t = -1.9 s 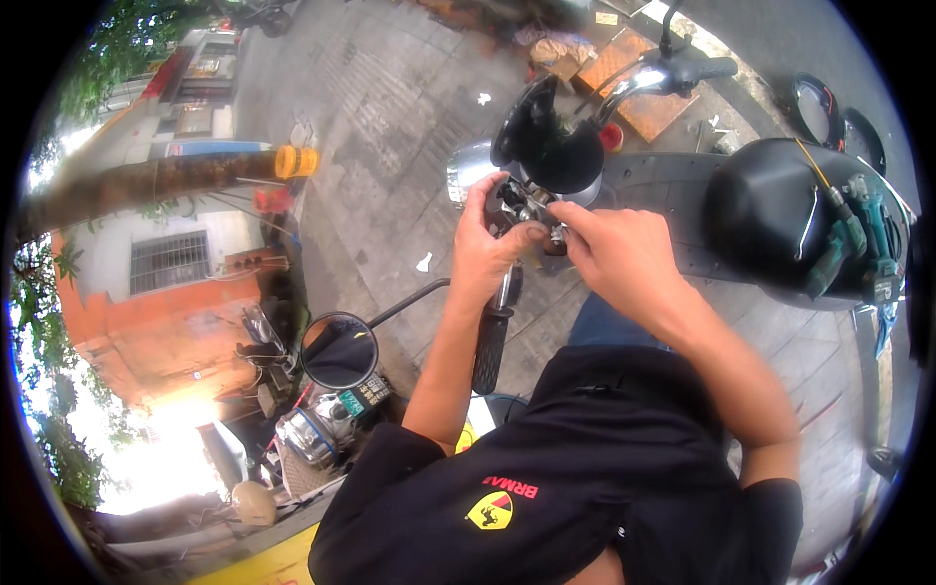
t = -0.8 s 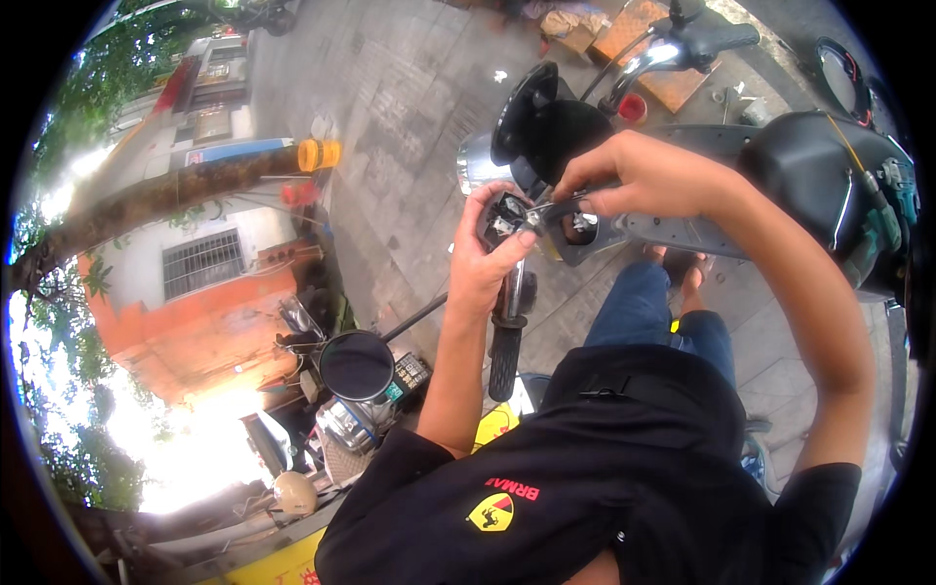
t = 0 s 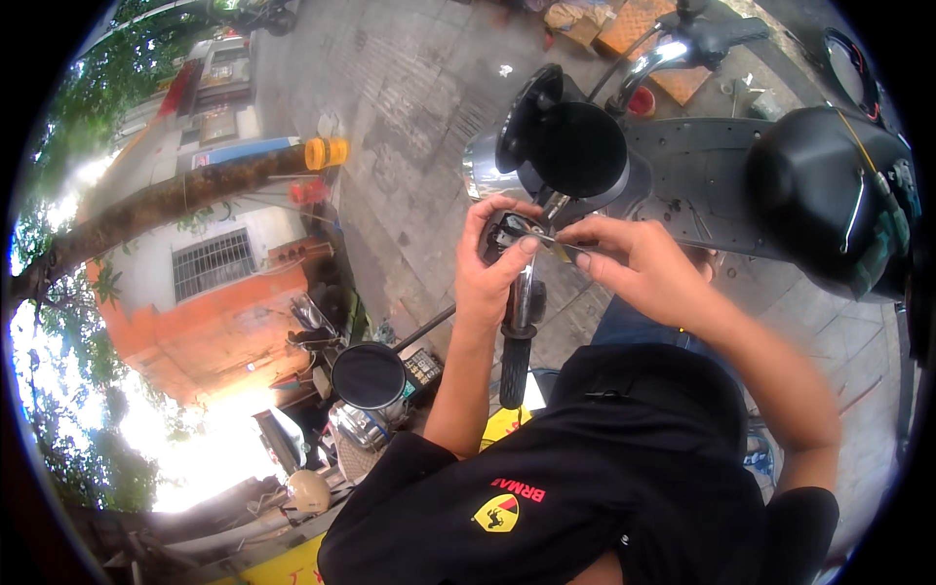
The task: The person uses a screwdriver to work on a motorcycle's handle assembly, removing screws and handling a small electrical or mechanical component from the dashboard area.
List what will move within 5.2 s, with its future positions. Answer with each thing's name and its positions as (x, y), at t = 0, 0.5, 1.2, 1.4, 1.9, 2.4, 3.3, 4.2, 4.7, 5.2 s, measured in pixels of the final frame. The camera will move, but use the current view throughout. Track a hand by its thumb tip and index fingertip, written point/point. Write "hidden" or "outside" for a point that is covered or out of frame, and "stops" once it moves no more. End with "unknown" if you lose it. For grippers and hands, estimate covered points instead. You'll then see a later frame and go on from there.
black handlebar switch housing: (505, 235) (506, 233) (508, 227) (519, 223) (513, 223) (515, 238) (515, 242) (556, 283) (575, 249) (574, 270)
thin silver metal tool: (556, 241) (546, 238) (567, 218) (562, 196) (531, 177) (519, 194) (525, 261) (581, 297) (589, 307) (597, 316)
left hand: (540, 240)/(513, 202) (542, 239)/(514, 200) (548, 242)/(516, 195) (537, 232)/(517, 191) (476, 218)/(506, 185) (481, 220)/(504, 198) (476, 213)/(507, 207) (558, 279)/(550, 259) (540, 222)/(581, 218) (537, 250)/(570, 248)
right hand: (588, 260)/(567, 236) (578, 262)/(559, 235) (600, 241)/(585, 216) (567, 240)/(573, 218) (533, 222)/(544, 204) (527, 234)/(536, 214) (538, 282)/(525, 245) (603, 317)/(584, 299) (614, 306)/(613, 291) (622, 337)/(610, 303)

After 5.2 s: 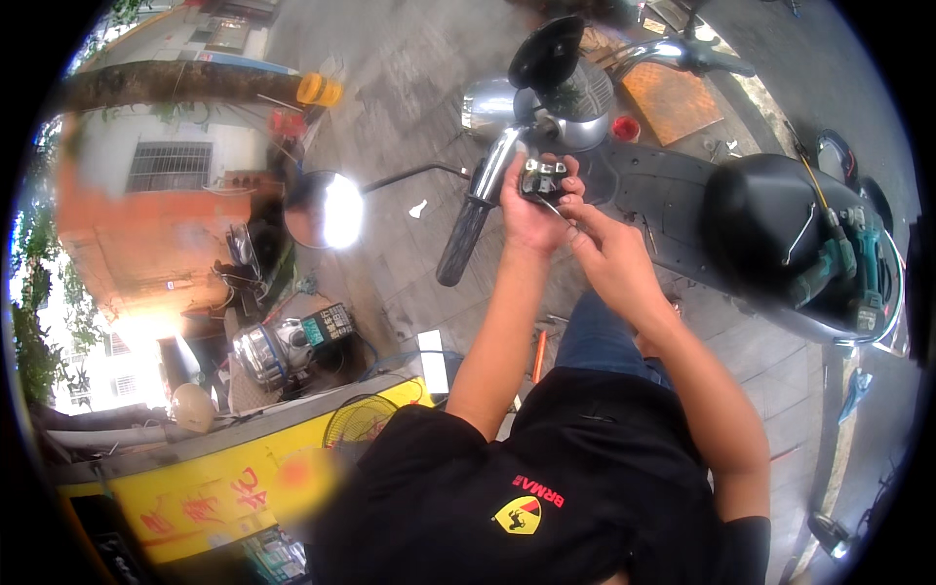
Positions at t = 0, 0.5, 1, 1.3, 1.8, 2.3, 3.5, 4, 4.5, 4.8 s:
thin silver metal tool: (557, 214) (544, 205) (548, 207) (550, 210) (545, 207) (548, 200) (553, 138) (768, 273) (863, 282) hidden
right hand: (577, 236)/(571, 208) (569, 219)/(557, 211) (572, 222)/(561, 221) (569, 229)/(567, 230) (559, 222)/(561, 214) (561, 229)/(568, 226) (552, 158)/(556, 162) (763, 292)/(764, 282) (854, 298)/(863, 295) (857, 276)/(860, 270)

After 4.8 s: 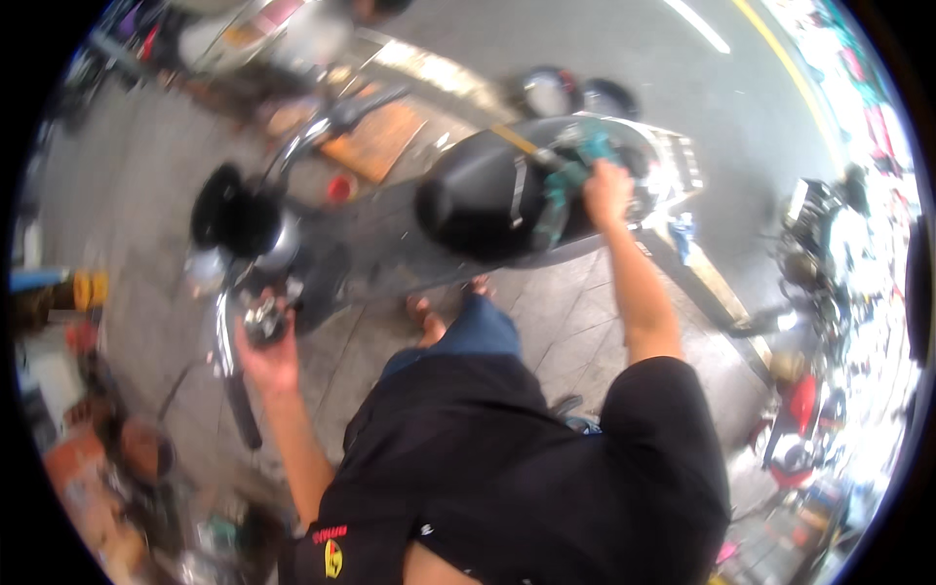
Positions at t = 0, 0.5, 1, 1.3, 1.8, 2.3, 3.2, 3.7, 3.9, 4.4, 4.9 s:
black handlebar switch housing: (265, 322) (267, 321) (282, 327) (280, 323) (283, 326) (283, 309) (288, 315) (286, 329) (286, 327) (283, 319) (284, 329)
left hand: (236, 319)/(251, 295) (238, 324)/(253, 302) (247, 332)/(259, 311) (251, 327)/(257, 307) (250, 328)/(253, 309) (257, 319)/(262, 303) (259, 316)/(261, 302) (258, 324)/(265, 303) (257, 323)/(265, 300) (257, 321)/(267, 298) (261, 313)/(270, 305)
right hand: (599, 178)/(599, 172) (562, 154)/(566, 151) (416, 289)/(417, 279) (405, 280)/(405, 271) (411, 264)/(415, 260) (341, 287)/(338, 277) (261, 303)/(264, 291) (271, 306)/(279, 295) (271, 299)/(275, 290) (295, 324)/(274, 321) (302, 324)/(285, 322)

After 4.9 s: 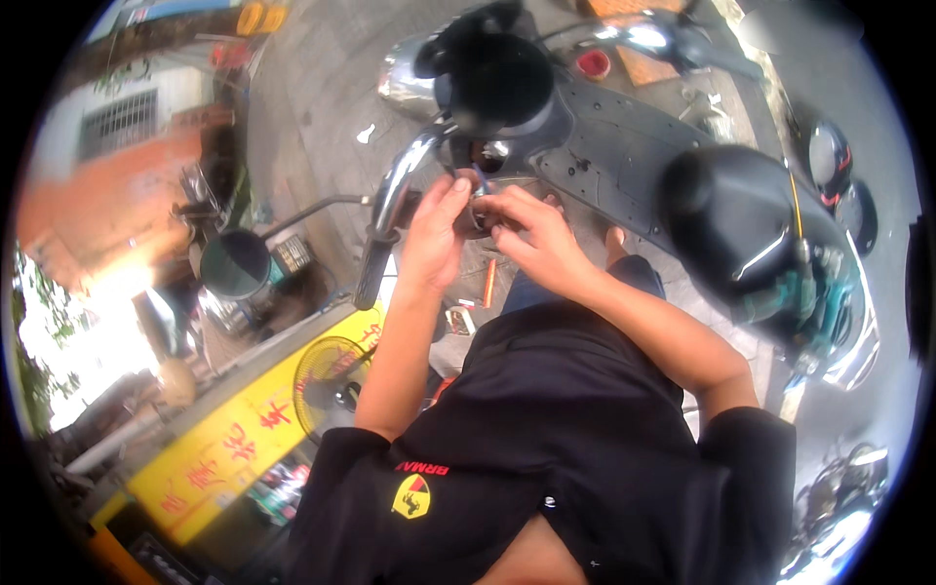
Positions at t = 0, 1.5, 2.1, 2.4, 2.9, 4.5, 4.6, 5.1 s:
black handlebar switch housing: (474, 214) (452, 220) (486, 203) (487, 202) (492, 206) (470, 201) (469, 200) (463, 198)
yellow and dark screwdriver bit: hidden hidden (532, 167) (552, 139) (511, 214) hidden hidden (782, 276)
left hand: (459, 183)/(474, 174) (430, 217)/(434, 195) (454, 208)/(474, 174) (454, 209)/(475, 172) (459, 207)/(482, 174) (435, 206)/(462, 173) stops
right hand: (499, 229)/(481, 211) (486, 239)/(461, 214) (560, 183)/(547, 165) (543, 169)/(546, 167) (507, 206)/(515, 202) (799, 317)/(795, 312) (798, 311)/(794, 307) (785, 275)/(783, 276)

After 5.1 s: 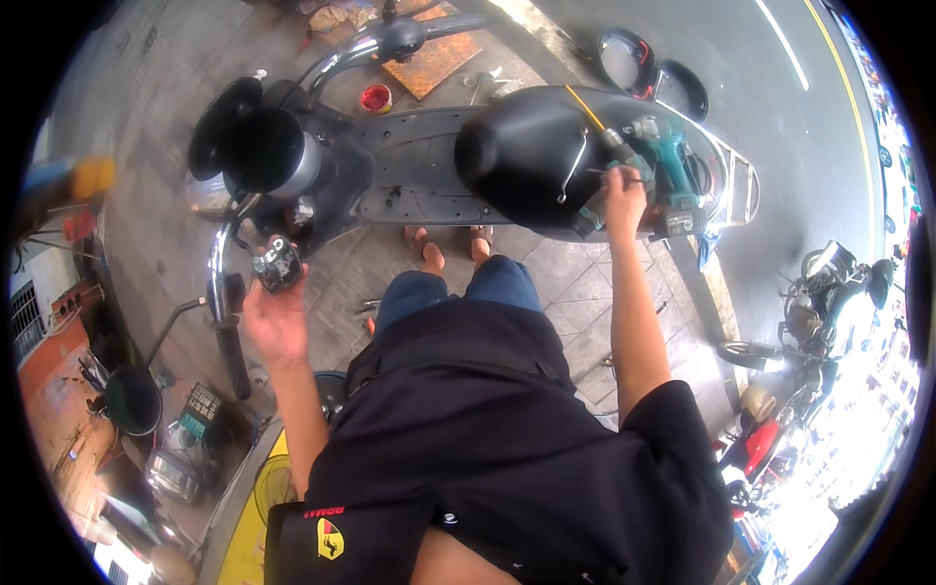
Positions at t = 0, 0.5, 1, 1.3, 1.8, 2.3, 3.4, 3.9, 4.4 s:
yellow and dark screwdriver bit: (607, 171) (464, 181) (318, 251) (316, 251) (314, 235) (306, 241) (325, 217) (593, 143) (599, 138)
left hand: (254, 282)/(264, 248) (265, 279)/(273, 243) (268, 278)/(277, 240) (266, 277)/(277, 241) (274, 288)/(271, 248) (268, 281)/(269, 256) (267, 271)/(282, 241) (252, 281)/(270, 248) (250, 285)/(266, 246)
right hand: (609, 168)/(608, 171) (470, 180)/(463, 175) (298, 266)/(304, 257) (293, 266)/(301, 257) (310, 232)/(309, 237) (313, 226)/(303, 235) (330, 200)/(320, 213) (600, 134)/(589, 133) (612, 133)/(600, 131)

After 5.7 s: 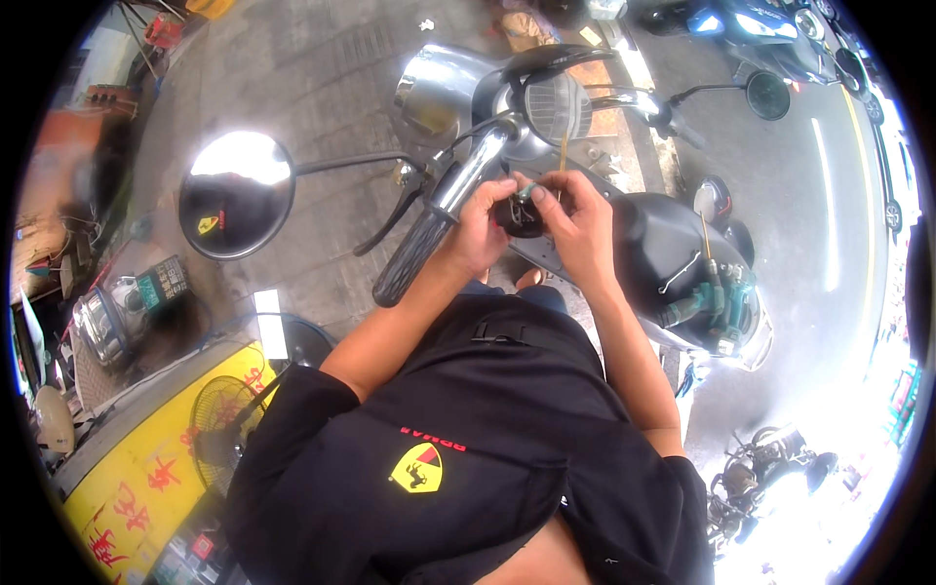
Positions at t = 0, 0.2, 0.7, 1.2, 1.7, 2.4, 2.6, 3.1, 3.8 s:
yellow and dark screwdriver bit: (563, 161) (559, 160) (566, 186) (545, 196) (532, 193) (542, 180) (550, 200) (550, 216) (542, 211)
right hand: (536, 194)/(540, 186) (535, 192)/(539, 185) (570, 209)/(570, 184) (558, 215)/(560, 207) (548, 219)/(548, 203) (559, 208)/(556, 192) (563, 222)/(560, 205) (566, 233)/(563, 219) (563, 237)/(560, 221)

